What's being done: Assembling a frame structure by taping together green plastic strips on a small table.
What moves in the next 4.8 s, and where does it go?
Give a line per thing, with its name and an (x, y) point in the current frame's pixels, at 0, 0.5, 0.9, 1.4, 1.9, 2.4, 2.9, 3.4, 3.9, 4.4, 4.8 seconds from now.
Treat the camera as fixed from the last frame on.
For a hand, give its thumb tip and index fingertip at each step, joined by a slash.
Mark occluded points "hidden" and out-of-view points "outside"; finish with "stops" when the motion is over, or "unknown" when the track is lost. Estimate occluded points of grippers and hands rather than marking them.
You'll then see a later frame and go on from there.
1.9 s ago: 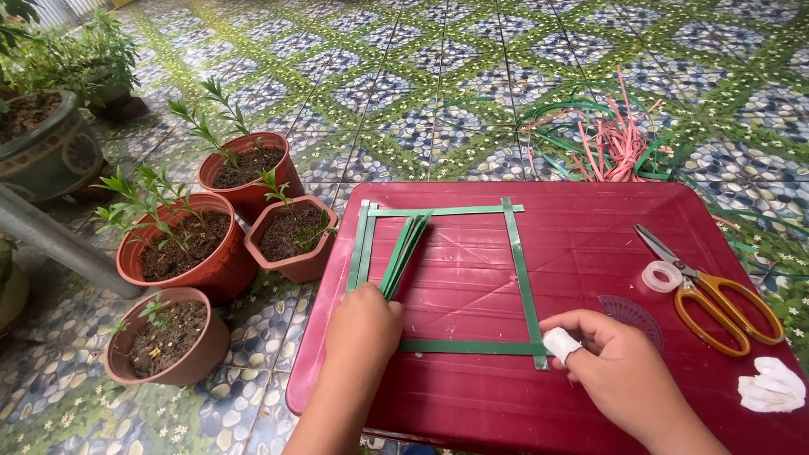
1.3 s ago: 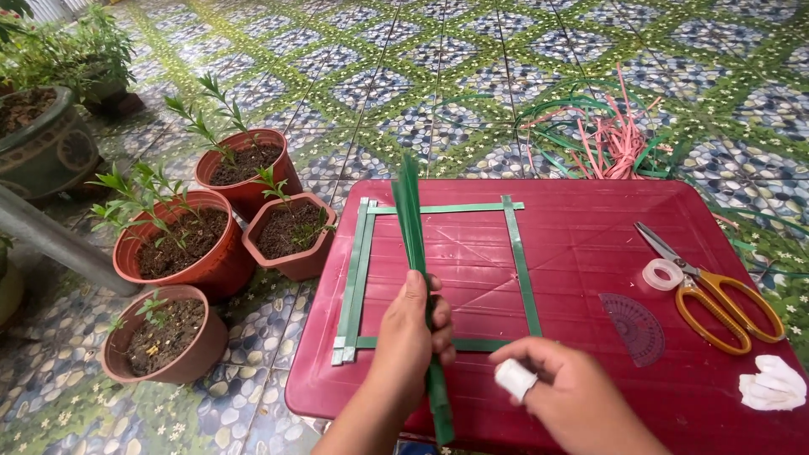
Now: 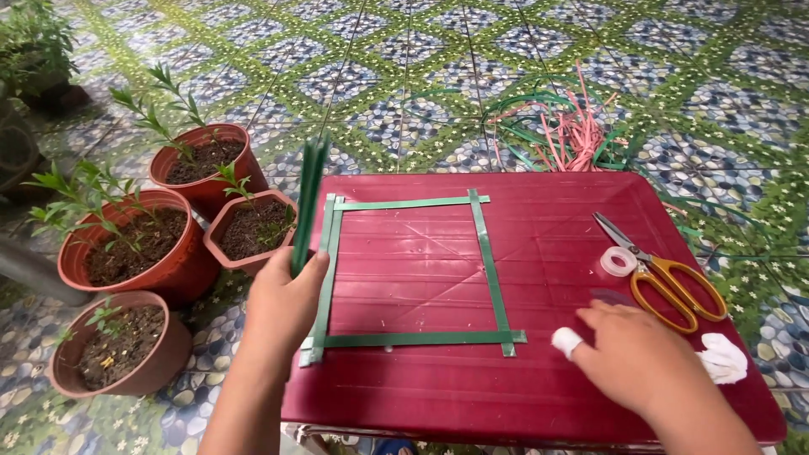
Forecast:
bundle of green plastic strips: (298, 263) (340, 313) (324, 289) (321, 297) (327, 306) (185, 251) (102, 256) (66, 271) (8, 271) (34, 272) (6, 281)
square green strip frame: (410, 268) (436, 273) (446, 272) (449, 290) (464, 280) (318, 124) (210, 70) (217, 52) (187, 50) (214, 47) (222, 49)
left hand: (324, 259)/(324, 267) (359, 326)/(346, 328) (352, 287)/(344, 301) (350, 295)/(338, 298) (361, 286)/(351, 294) (225, 242)/(214, 249) (142, 243)/(134, 246) (106, 250)/(86, 251) (48, 240)/(27, 246) (78, 252)/(64, 248) (39, 252)/(23, 253)
right hand: (568, 337)/(583, 306) (531, 337)/(527, 320) (505, 369)/(471, 322) (499, 377)/(469, 355) (525, 374)/(492, 359) (539, 213)/(560, 179) (400, 199)/(458, 175) (479, 247)/(506, 220) (315, 312)/(334, 293) (454, 383)/(496, 381) (376, 303)/(379, 280)

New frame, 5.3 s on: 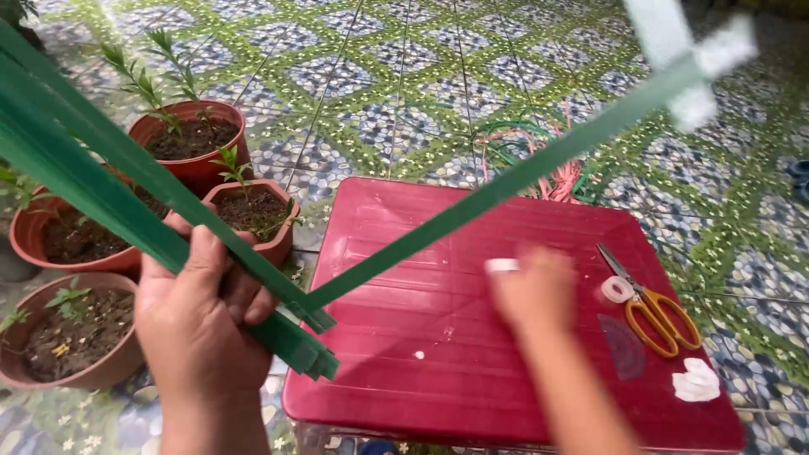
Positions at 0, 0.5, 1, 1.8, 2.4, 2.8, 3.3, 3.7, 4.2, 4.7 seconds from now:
bundle of green plastic strips: (164, 246) (176, 253) (184, 252) (176, 247) (159, 247) (172, 243) (319, 267) (387, 301) (378, 306) (383, 298)
square green strip frame: (329, 44) (369, 45) (334, 56) (346, 56) (367, 55) (373, 70) (507, 191) (513, 294) (486, 303) (500, 302)
left hand: (200, 228)/(184, 234) (203, 228)/(198, 222) (213, 231)/(202, 229) (213, 229)/(204, 227) (202, 233)/(199, 225) (213, 226)/(210, 218) (351, 259)/(345, 257) (407, 297)/(413, 299) (389, 307)/(390, 301) (396, 300)/(397, 294)
right hand: (474, 260)/(489, 250) (531, 271)/(542, 240) (513, 247)/(525, 218) (445, 244)/(466, 232) (294, 291)/(313, 272) (349, 210)/(360, 185) (579, 278)/(529, 278) (614, 309)/(584, 313) (609, 321)/(589, 300) (591, 318)/(583, 302)

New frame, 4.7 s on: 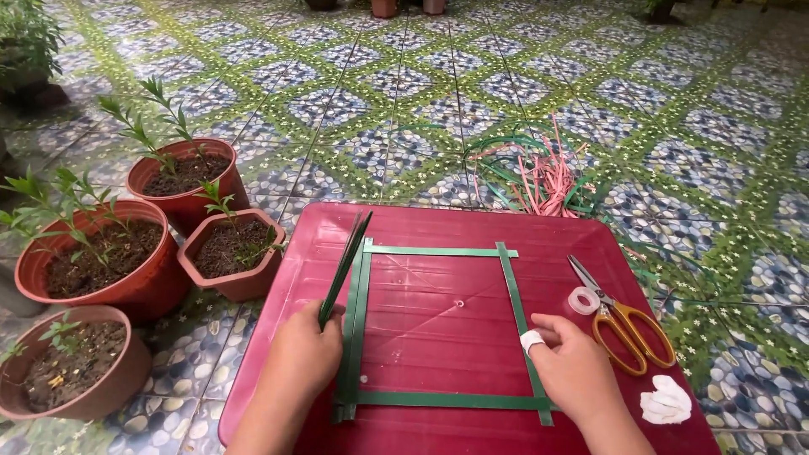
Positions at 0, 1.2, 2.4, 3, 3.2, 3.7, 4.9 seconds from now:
bundle of green plastic strips: (322, 318) (339, 338) (370, 358) (352, 334) (308, 323) (317, 340) (418, 383)
square green strip frame: (440, 321) (424, 311) (420, 319) (428, 306) stops
left hand: (333, 320)/(340, 315) (354, 355)/(347, 349) (390, 389)/(366, 368) (369, 347)/(359, 346) (327, 329)/(328, 328) (335, 350)/(330, 356) (439, 390)/(441, 392)
right hand: (531, 336)/(530, 320) (509, 375)/(495, 359) (470, 396)/(476, 364) (495, 394)/(489, 368) (520, 377)/(516, 350) (525, 363)/(518, 344) (517, 341)/(513, 336)

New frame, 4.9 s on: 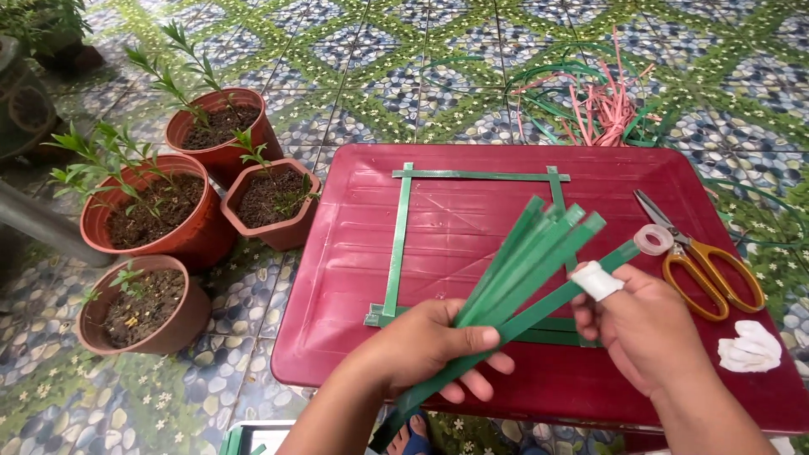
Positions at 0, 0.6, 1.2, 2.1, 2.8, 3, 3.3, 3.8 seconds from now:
bundle of green plastic strips: (470, 326) (347, 273) (347, 279) (326, 268) (326, 276) (333, 276) stops
single green plastic strip: (518, 325) (540, 276) (499, 288) (475, 294) (481, 302) (485, 305) (489, 302) (481, 302)
left hand: (494, 334)/(495, 336) (381, 277)/(381, 285) (377, 288)/(376, 289) (360, 277)/(356, 275) (368, 293)/(354, 273) (373, 303)/(354, 284) (374, 302)/(359, 292) (360, 284)/(361, 289)
right hand: (580, 283)/(575, 279) (605, 264)/(609, 260) (605, 300)/(587, 277) (596, 299)/(580, 291) (591, 297)/(584, 291) (588, 297)/(584, 294) (591, 296)/(589, 303) (594, 294)/(593, 310)

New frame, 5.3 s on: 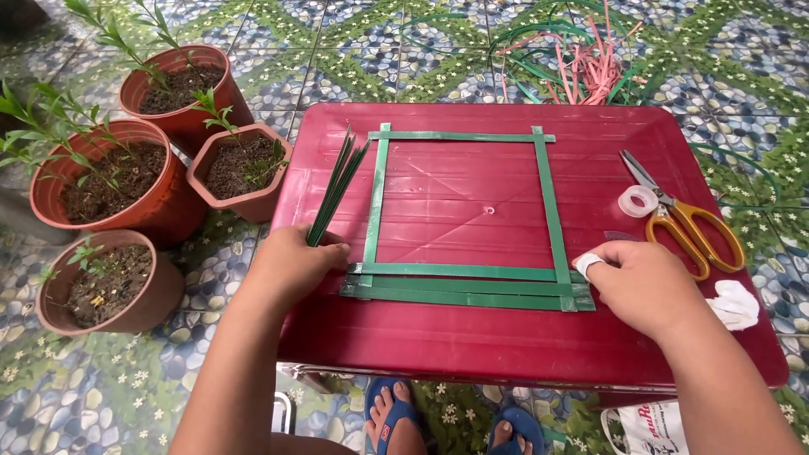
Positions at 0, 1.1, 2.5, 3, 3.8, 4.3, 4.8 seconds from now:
bundle of green plastic strips: (311, 243) (313, 245) (436, 261) (437, 290) (315, 232) stops
single green plastic strip: hidden hidden hidden (522, 271) (544, 225) (532, 231) (519, 240)
left hand: (341, 251)/(344, 256) (345, 269)/(344, 264) (456, 270)/(470, 261) (470, 300)/(472, 300) (336, 230)/(341, 247) (340, 230)/(346, 246) (341, 232)/(349, 245)
right hand: (588, 262)/(579, 277) (588, 286)/(575, 278) (562, 250)/(541, 238) (610, 230)/(623, 230) (607, 209)/(599, 207) (609, 210)/(582, 215) (591, 225)/(571, 227)

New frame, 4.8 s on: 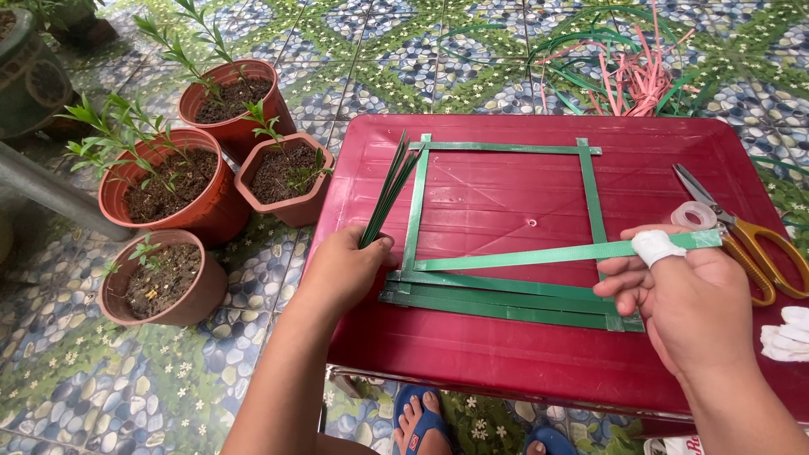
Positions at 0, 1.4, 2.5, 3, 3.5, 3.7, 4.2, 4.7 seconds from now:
single green plastic strip: (566, 254) (552, 256) (529, 270) (520, 270) stops
right hand: (646, 242)/(623, 243) (663, 250)/(654, 239) (641, 273)/(624, 261) (642, 270)/(628, 266) (662, 275)/(629, 265) (660, 277)/(626, 269) (657, 283)/(623, 275) (656, 284)/(624, 277)

